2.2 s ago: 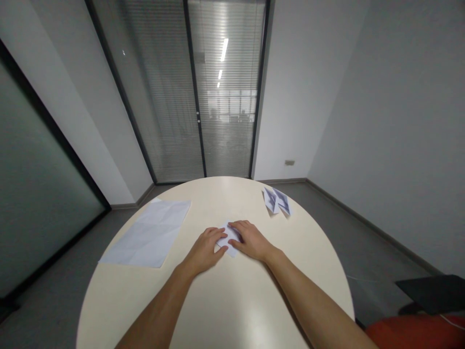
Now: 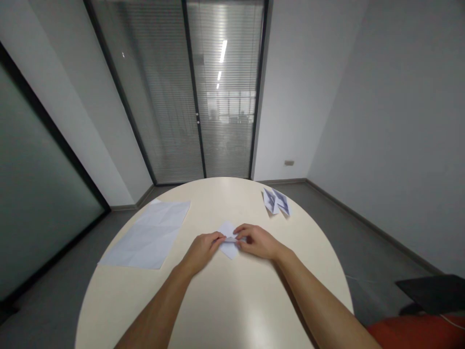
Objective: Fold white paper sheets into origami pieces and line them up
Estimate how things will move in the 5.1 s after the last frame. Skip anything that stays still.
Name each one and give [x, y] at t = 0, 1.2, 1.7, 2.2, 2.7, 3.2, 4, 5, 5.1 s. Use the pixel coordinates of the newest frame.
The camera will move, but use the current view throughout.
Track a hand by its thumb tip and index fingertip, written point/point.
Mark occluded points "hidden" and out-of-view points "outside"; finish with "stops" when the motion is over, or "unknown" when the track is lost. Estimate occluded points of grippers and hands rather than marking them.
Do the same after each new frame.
white folded paper boat: [230, 239] [229, 246] [231, 244] [231, 246] [231, 246] [230, 241] [230, 226] [231, 241] [232, 242]
left hand: [223, 240]/[228, 241] [216, 234]/[221, 229] [218, 240]/[225, 235] [220, 245]/[226, 233] [222, 247]/[228, 229] [218, 230]/[220, 232] [214, 227]/[215, 221] [217, 248]/[228, 244] [218, 249]/[229, 244]
right hand: [238, 244]/[235, 244] [241, 236]/[230, 228] [244, 232]/[242, 232] [242, 231]/[241, 231] [240, 229]/[238, 230] [237, 228]/[238, 216] [241, 230]/[240, 229] [244, 235]/[232, 232] [239, 238]/[229, 231]

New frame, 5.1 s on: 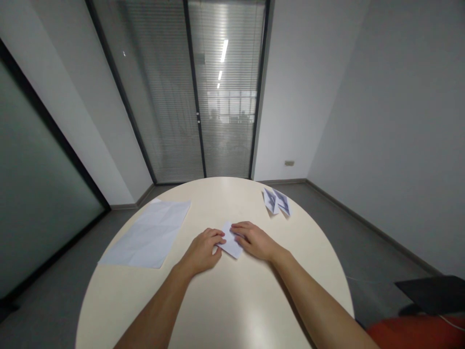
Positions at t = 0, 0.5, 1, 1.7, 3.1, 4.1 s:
right hand: [238, 238]/[228, 231] [240, 236]/[232, 232] [244, 234]/[235, 229] [250, 241]/[240, 237] [240, 239]/[229, 234] [241, 243]/[235, 238]

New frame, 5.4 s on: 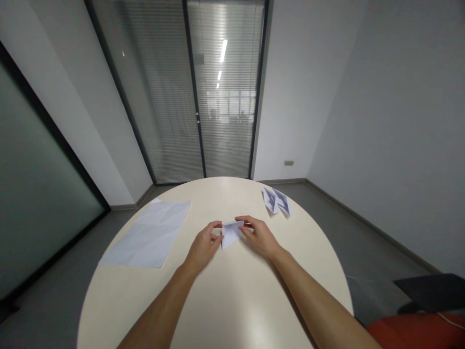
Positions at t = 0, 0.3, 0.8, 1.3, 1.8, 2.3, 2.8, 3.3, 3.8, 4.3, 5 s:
white folded paper boat: [231, 234] [232, 236] [230, 234] [231, 235] [231, 236] [231, 235] [229, 238] [229, 234] [228, 232] [226, 223] [225, 235]
left hand: [221, 236]/[222, 223] [220, 237]/[226, 230] [223, 238]/[225, 240] [228, 244]/[232, 247] [227, 242]/[234, 241] [227, 242]/[230, 240] [222, 240]/[225, 235] [221, 231]/[223, 228] [222, 229]/[225, 230] [205, 219]/[207, 221] [203, 231]/[200, 221]
right hand: [239, 227]/[235, 219] [240, 228]/[232, 224] [235, 245]/[228, 238] [234, 246]/[225, 233] [232, 248]/[228, 235] [233, 246]/[229, 231] [234, 246]/[229, 235] [234, 233]/[228, 217] [235, 227]/[232, 227] [246, 216]/[244, 217] [247, 227]/[247, 230]

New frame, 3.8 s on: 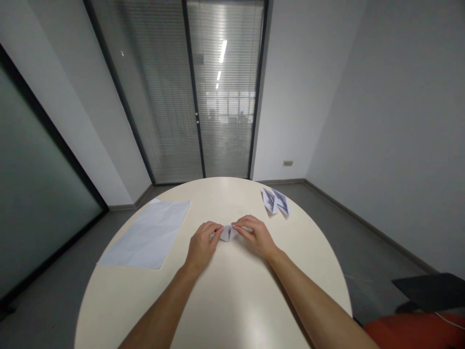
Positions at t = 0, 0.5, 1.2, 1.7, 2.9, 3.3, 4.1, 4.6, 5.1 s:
white folded paper boat: [227, 233] [226, 224] [225, 235] [227, 231] [228, 231] [229, 232] [228, 230] [246, 208] [253, 203]
left hand: [222, 229]/[224, 231] [205, 219]/[206, 221] [203, 231]/[200, 221] [226, 244]/[229, 228] [225, 242]/[226, 230] [228, 245]/[228, 232] [224, 241]/[216, 223] unknown
right hand: [235, 228]/[232, 227] [246, 217]/[244, 217] [247, 227]/[247, 230] [251, 226]/[250, 229] [237, 236]/[231, 229] [238, 236]/[236, 229] [242, 233]/[240, 227] [260, 221]/[253, 219] [262, 218]/[256, 214]

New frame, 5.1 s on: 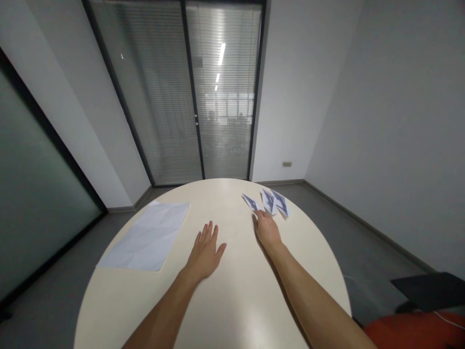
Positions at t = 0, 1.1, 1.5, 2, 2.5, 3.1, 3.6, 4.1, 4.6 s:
creased white paper sheet: [148, 236] [151, 236] [208, 237] [213, 246] [231, 266] [231, 266] [233, 268] stops
left hand: [224, 244]/[217, 227] [202, 233]/[187, 225] [241, 246]/[241, 238] [217, 239]/[210, 229] [220, 241]/[221, 232] [217, 236]/[212, 223] [209, 233]/[204, 223] [210, 235]/[202, 224] [210, 237]/[202, 224]
right hand: [260, 219]/[255, 215] [247, 223]/[243, 213] [237, 229]/[233, 219] [239, 234]/[235, 226] [236, 239]/[231, 227] [230, 247]/[228, 229] [231, 250]/[228, 231] [231, 245]/[235, 223] [237, 235]/[245, 219]

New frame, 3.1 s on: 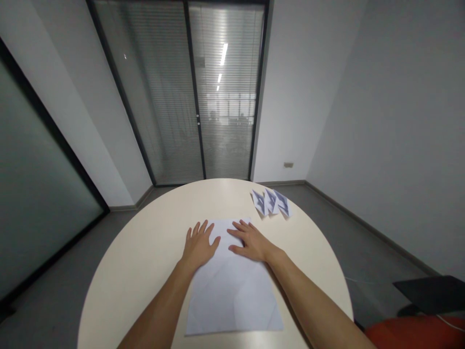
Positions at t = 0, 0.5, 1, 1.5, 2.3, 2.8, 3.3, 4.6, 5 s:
left hand: [217, 237]/[213, 225] [209, 234]/[205, 224] [211, 236]/[203, 225] [211, 238]/[203, 225] [211, 239]/[203, 225] [210, 236]/[204, 225] [209, 237]/[203, 224] [199, 222]/[201, 227] [195, 221]/[197, 225]
right hand: [230, 249]/[228, 230] [232, 252]/[229, 233] [232, 246]/[236, 225] [237, 237]/[245, 220] [239, 235]/[249, 220] [239, 236]/[248, 219] [240, 235]/[248, 219] [249, 219]/[247, 222] [247, 219]/[245, 224]

